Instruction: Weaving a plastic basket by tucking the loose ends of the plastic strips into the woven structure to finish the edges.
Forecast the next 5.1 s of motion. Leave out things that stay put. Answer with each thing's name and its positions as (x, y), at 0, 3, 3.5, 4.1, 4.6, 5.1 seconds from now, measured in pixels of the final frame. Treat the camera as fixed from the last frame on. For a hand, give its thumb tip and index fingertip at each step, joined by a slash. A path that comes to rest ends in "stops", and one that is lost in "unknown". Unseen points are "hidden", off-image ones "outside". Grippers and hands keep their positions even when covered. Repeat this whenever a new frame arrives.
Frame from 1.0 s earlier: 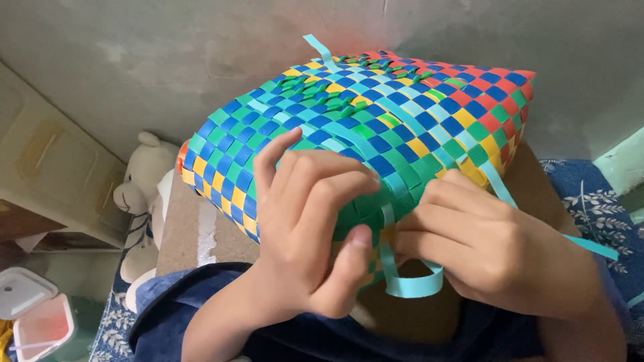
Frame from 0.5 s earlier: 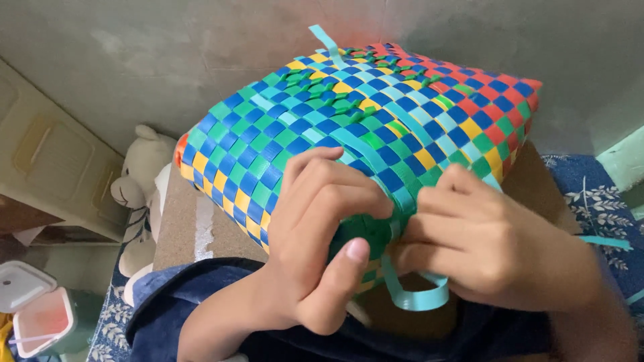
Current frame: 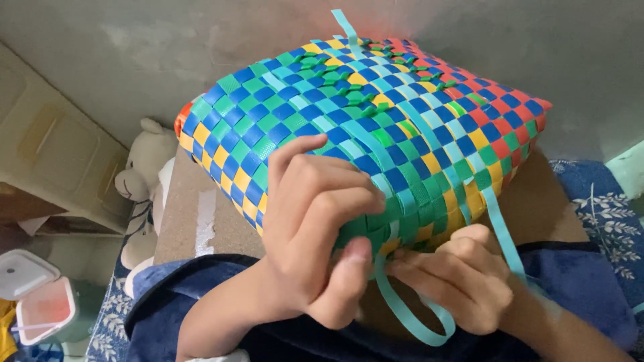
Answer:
multicolored woven plastic basket: (357, 136) (358, 140) (367, 158) (413, 170) (392, 154) (369, 154)
light blue plastic strip: (428, 337) (440, 293) (425, 296) (410, 299) (401, 298) hidden
left hand: (367, 254)/(380, 208) (409, 279)/(420, 251) (438, 310)/(457, 292) (441, 289)/(462, 265) (419, 252)/(434, 234) (412, 253)/(418, 232)
right hand: (402, 273)/(392, 263) (403, 341)/(405, 339) unknown

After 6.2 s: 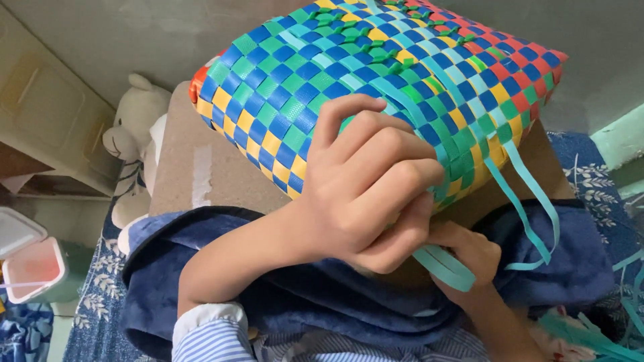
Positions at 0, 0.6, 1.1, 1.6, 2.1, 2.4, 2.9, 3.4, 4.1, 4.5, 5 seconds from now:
multicolored woven plastic basket: (372, 96) (371, 101) (362, 97) (388, 93) (400, 95) (402, 98) (388, 97) (390, 95) (387, 114) (388, 98) (380, 39)
light blue plastic strip: (448, 269) (435, 279) (440, 282) (436, 263) (417, 264) (427, 270) (426, 256) (424, 257) (471, 280) (561, 90) (512, 96)
left hand: (429, 198)/(437, 182) (426, 194)/(435, 174) (424, 198)/(434, 177) (433, 207)/(444, 189) (430, 203)/(443, 183) (426, 204)/(439, 180) (422, 202)/(434, 180) (431, 203)/(441, 184) (449, 231)/(454, 227) (480, 235)/(492, 238) (413, 117)/(364, 62)
right hand: (417, 246)/(420, 238) (415, 244)/(421, 237) (417, 242)/(421, 230) (413, 247)/(414, 245) (406, 240)/(405, 243) (407, 266)/(422, 266) (398, 250)/(418, 234) (396, 273)/(394, 288) (492, 315)/(480, 317) outside (567, 157)/(514, 169)

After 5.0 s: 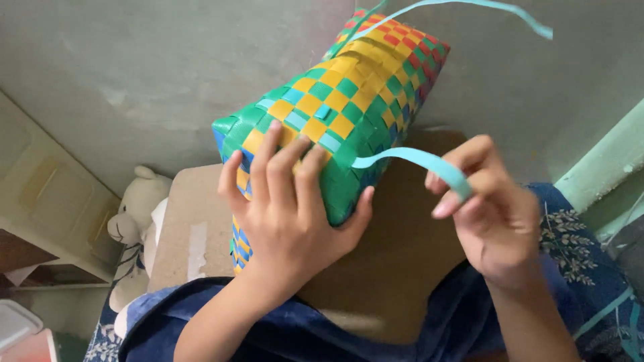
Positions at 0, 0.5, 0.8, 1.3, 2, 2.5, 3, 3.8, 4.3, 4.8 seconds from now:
multicolored woven plastic basket: (332, 131) (343, 137) (343, 128) (345, 125) (346, 133) (351, 135) (344, 131) (338, 116) (355, 129) (347, 124)
light blue plastic strip: (428, 161) (434, 189) (435, 185) (428, 187) (431, 199) (425, 195) (416, 189) (401, 181) (407, 198) (391, 191)
left hand: (366, 180)/(322, 147) (381, 210)/(349, 174) (381, 207)/(349, 171) (390, 215)/(351, 171) (391, 217)/(357, 174) (394, 219)/(367, 184) (390, 214)/(365, 183) (390, 247)/(347, 166) (401, 268)/(366, 184) (386, 243)/(349, 173)
right hand: (471, 200)/(444, 212) (384, 225)/(392, 213) (398, 206)/(399, 207) (384, 198)/(385, 197) (381, 207)/(386, 201) (397, 202)/(399, 195) (387, 207)/(389, 199) (385, 199)/(394, 197) (383, 206)/(394, 202) (386, 224)/(386, 247)

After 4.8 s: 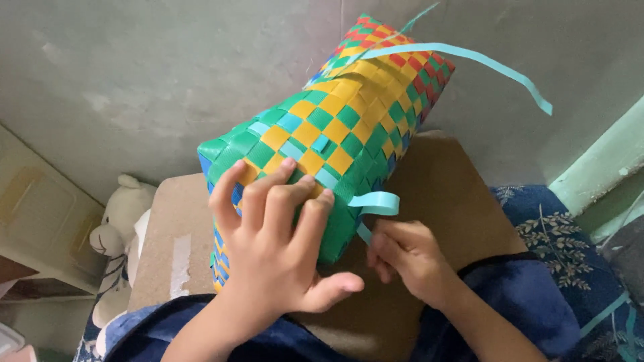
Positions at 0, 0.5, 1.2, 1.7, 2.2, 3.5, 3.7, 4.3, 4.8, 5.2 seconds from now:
multicolored woven plastic basket: (324, 141) (308, 138) (302, 134) (309, 136) (310, 140) (313, 141) (314, 141) (325, 140) (315, 141) (314, 138)
light blue plastic strip: (380, 203) (344, 249) (357, 238) (372, 231) (369, 232) (366, 234) stops
left hand: (370, 272)/(331, 192) (306, 227)/(295, 180) (312, 229)/(293, 182) (330, 229)/(305, 178) (332, 225)/(304, 179) (342, 230)/(316, 181) (349, 234)/(321, 183) (364, 249)/(336, 192) (333, 234)/(318, 191) (339, 239)/(322, 194)
right hand: (376, 239)/(377, 263) (363, 287)/(377, 306) (362, 275)/(360, 278) (367, 238)/(366, 242) (369, 230)/(370, 230) (366, 239)/(368, 242) (360, 233)/(366, 239) (368, 236)/(371, 240) (362, 252)/(375, 244) (349, 246)/(359, 241)

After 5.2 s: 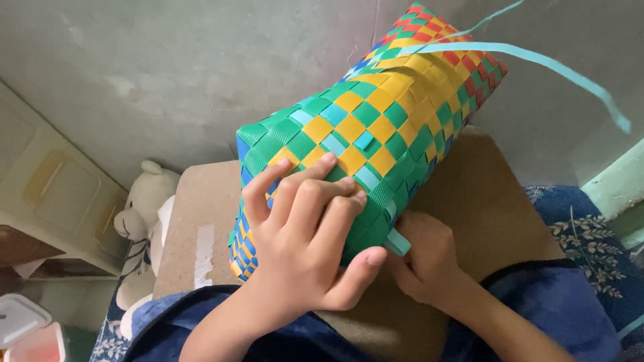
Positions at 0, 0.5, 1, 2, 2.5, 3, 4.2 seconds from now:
light blue plastic strip: (397, 242) (373, 254) (374, 289) (387, 248) (386, 243) (380, 247) hidden
left hand: (386, 248)/(365, 197) (364, 228)/(346, 197) (379, 231)/(355, 194) (379, 228)/(353, 188) (378, 220)/(355, 187) (377, 223)/(350, 188) (392, 240)/(366, 199)
right hand: (379, 250)/(389, 246) (379, 274)/(391, 281) (377, 274)/(369, 279) (387, 242)/(384, 249) (387, 226)/(391, 240) (385, 234)/(383, 239) (377, 251)/(385, 247)

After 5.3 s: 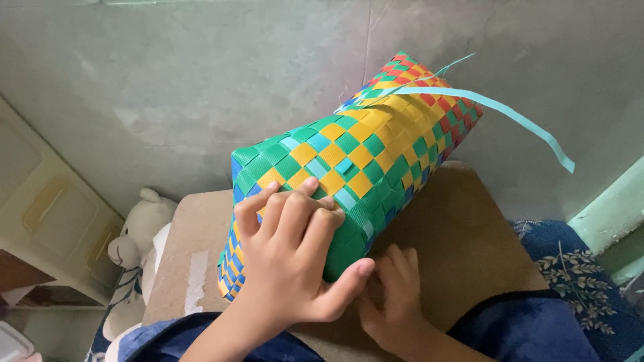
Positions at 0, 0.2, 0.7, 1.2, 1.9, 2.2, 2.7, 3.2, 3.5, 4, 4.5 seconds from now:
left hand: (373, 261)/(344, 217) (379, 262)/(350, 219) (379, 263)/(349, 219) (382, 258)/(354, 220) (371, 243)/(342, 209) (373, 244)/(338, 202) (374, 243)/(341, 208) (372, 246)/(339, 210) (373, 251)/(344, 216) (369, 248)/(340, 214) (372, 249)/(342, 211)
right hand: (360, 283)/(364, 280) (350, 284)/(357, 275) (351, 285)/(352, 291) (360, 287)/(364, 286) (365, 269)/(360, 263) (364, 267)/(357, 261) (352, 280)/(355, 261) (361, 281)/(352, 266) (362, 283)/(357, 273) (358, 282)/(362, 275) (358, 274)/(356, 266)

